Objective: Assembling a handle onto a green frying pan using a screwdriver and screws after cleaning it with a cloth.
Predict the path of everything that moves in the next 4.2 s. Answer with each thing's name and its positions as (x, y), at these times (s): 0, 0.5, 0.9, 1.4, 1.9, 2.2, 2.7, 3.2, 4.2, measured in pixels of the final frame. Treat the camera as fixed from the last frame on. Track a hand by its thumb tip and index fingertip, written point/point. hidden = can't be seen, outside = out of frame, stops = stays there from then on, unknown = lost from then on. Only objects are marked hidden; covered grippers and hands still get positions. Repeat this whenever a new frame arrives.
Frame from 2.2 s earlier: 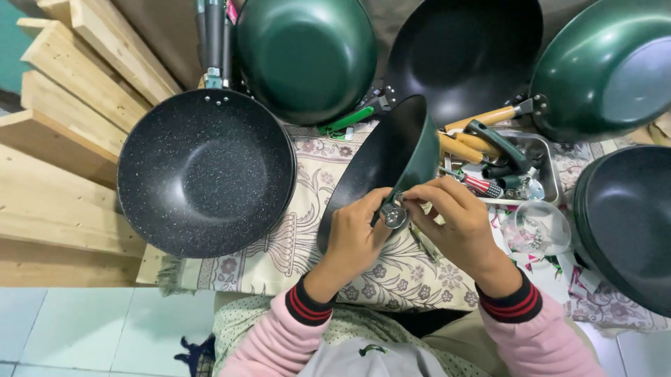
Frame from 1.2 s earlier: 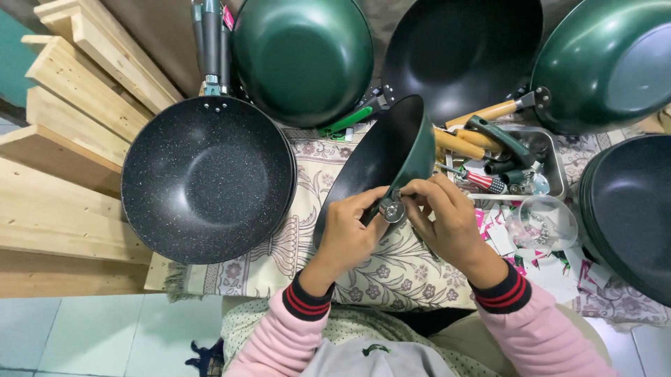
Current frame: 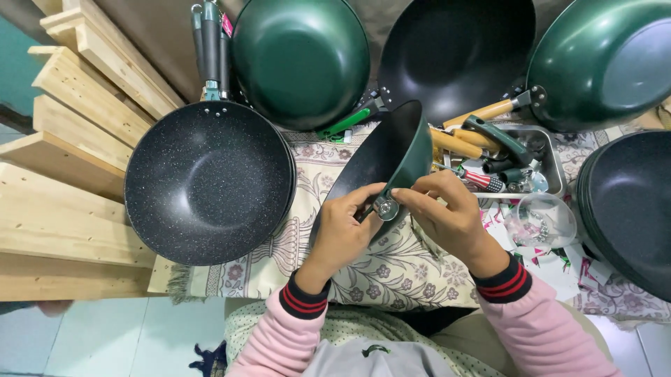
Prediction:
left hand: (386, 203)/(389, 189) (387, 204)/(391, 190) (387, 209)/(386, 173) (389, 218)/(385, 176) (394, 221)/(386, 209) (392, 209)/(382, 210) (383, 198)/(371, 197) (384, 195)/(374, 205) (378, 205)/(371, 196)
right hand: (408, 186)/(394, 192) (401, 192)/(398, 187) (402, 191)/(401, 180) (407, 190)/(391, 192) (420, 183)/(405, 191) (427, 185)/(403, 176) (549, 196)/(547, 189) (542, 218)/(542, 218) (528, 203)/(554, 204)

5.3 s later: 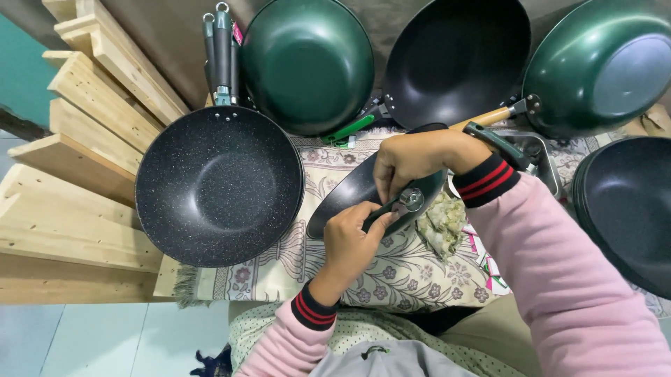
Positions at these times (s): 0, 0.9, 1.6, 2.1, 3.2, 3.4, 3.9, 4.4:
green frying pan with black interior and metal bracket: (369, 186) (366, 189) (370, 189) (385, 184) (386, 160) (384, 159) stops
left hand: (392, 210)/(384, 218) (392, 210)/(385, 215) (393, 212)/(380, 211) (388, 210)/(394, 213) (383, 195)/(391, 195) stops
right hand: (392, 202)/(384, 204) (394, 199)/(379, 197) (385, 195)/(367, 197) (450, 132)/(435, 110) (529, 223)/(530, 222) (531, 223)/(535, 224) (524, 221)/(530, 222) (521, 226)/(524, 224)

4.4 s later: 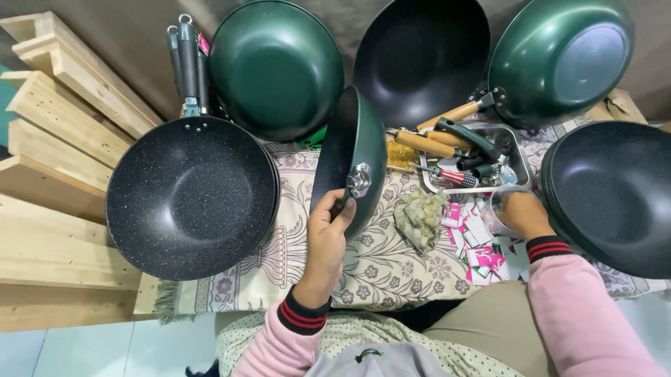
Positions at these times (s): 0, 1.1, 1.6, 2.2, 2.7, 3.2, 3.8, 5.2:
left hand: (354, 196)/(362, 195) (362, 202)/(369, 203) (367, 203)/(373, 201) (363, 204)/(370, 207) (366, 205)/(373, 208) (363, 203)/(371, 206) (363, 204)/(370, 207) (359, 202)/(364, 203)
right hand: (500, 214)/(503, 211) (369, 194)/(373, 193) (366, 194)/(366, 199) (368, 197)/(367, 202) stops

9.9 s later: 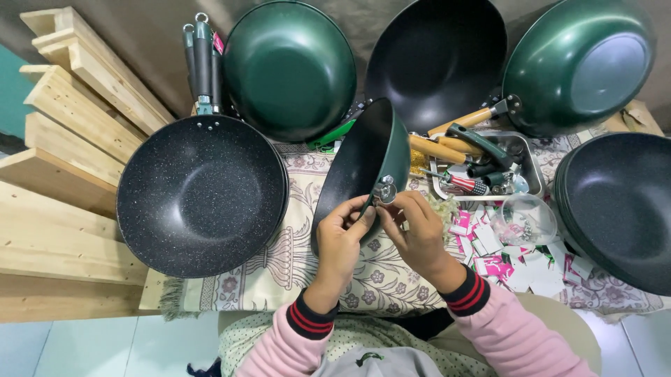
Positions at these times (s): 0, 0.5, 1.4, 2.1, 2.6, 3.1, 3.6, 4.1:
green frying pan with black interior and metal bracket: (364, 167) (365, 165) (365, 168) (365, 168) (363, 169) (367, 168) (371, 189) (390, 215)
left hand: (376, 208)/(375, 201) (374, 208)/(372, 199) (377, 207)/(376, 200) (372, 208)/(369, 197) (373, 209)/(371, 200) (384, 202)/(380, 193) (384, 174)/(425, 170) (411, 177)/(402, 136)
right hand: (379, 204)/(382, 200) (384, 201)/(379, 199) (379, 205)/(385, 200) (378, 202)/(377, 201) (380, 201)/(381, 202) (389, 198)/(393, 181) (393, 204)/(428, 160) (459, 193)/(437, 150)

